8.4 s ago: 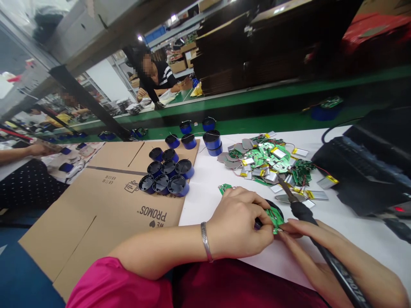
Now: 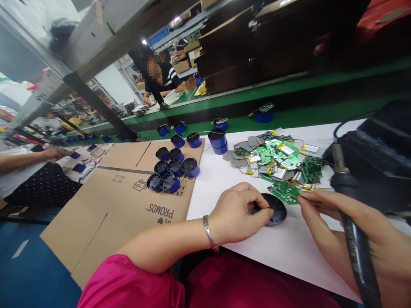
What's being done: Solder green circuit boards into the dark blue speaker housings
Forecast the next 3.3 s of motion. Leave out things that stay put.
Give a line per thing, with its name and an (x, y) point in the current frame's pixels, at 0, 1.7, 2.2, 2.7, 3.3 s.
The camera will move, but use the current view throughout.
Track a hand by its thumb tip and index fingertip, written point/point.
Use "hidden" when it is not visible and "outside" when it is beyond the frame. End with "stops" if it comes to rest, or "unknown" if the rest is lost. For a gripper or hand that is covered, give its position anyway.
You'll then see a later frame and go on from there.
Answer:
black soldering iron: (353, 224) (354, 225) (348, 186) (343, 156) (305, 157)
green circuit board: (285, 192) (281, 213) (276, 207) stops
left hand: (273, 211)/(270, 213) (285, 205)/(283, 209) (276, 217)/(275, 224) (273, 216)/(273, 222) (273, 216)/(272, 221)
right hand: (304, 202)/(318, 186) (301, 203)/(308, 187) unknown

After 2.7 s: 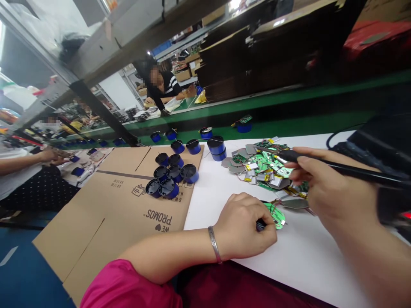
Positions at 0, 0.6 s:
black soldering iron: (334, 167) (300, 166)
right hand: (298, 157)/(293, 150) (271, 156)/(270, 154)

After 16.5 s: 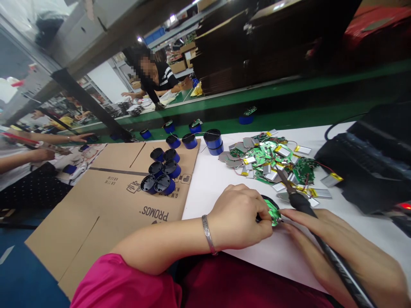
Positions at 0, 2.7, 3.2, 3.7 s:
black soldering iron: (319, 235) hidden hidden (313, 145)
left hand: (266, 220)/(267, 226) (259, 217)/(261, 222) stops

